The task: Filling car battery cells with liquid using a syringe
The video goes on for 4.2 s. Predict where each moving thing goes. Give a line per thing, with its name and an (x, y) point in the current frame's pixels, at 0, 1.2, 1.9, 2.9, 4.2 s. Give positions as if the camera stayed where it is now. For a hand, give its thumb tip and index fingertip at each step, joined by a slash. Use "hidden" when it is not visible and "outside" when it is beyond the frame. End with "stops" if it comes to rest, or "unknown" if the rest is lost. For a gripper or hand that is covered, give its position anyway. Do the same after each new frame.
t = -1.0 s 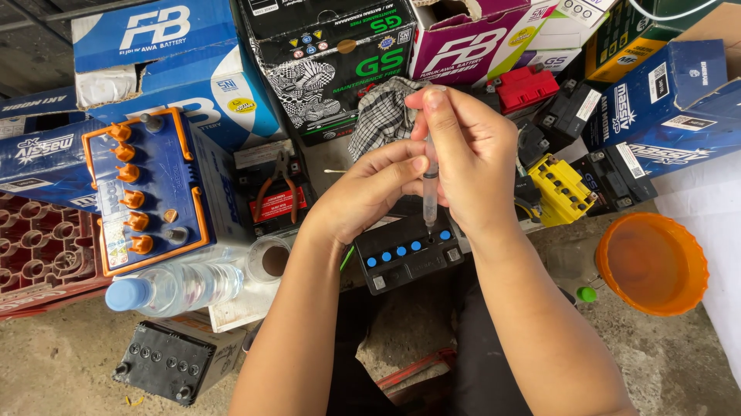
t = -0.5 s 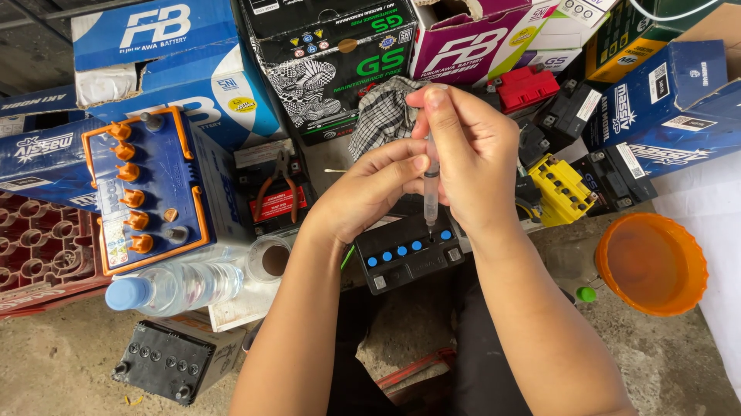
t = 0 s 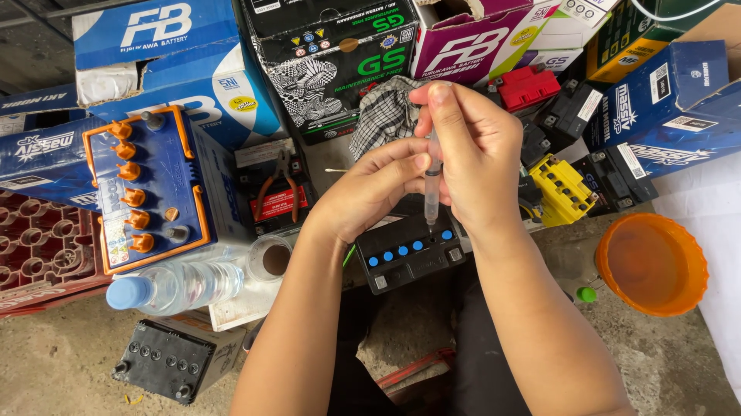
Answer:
clear plastic syringe: (433, 166) (425, 161) (416, 165) (422, 175) (398, 165)
left hand: (423, 159)/(446, 155) (417, 163)/(432, 159) (415, 176)/(422, 172) (424, 189)/(430, 186) (401, 179)/(413, 169)
right hand: (439, 93)/(412, 97) (493, 136)/(447, 138) (510, 141)/(476, 139) (499, 143)/(468, 143) (466, 161)/(455, 144)

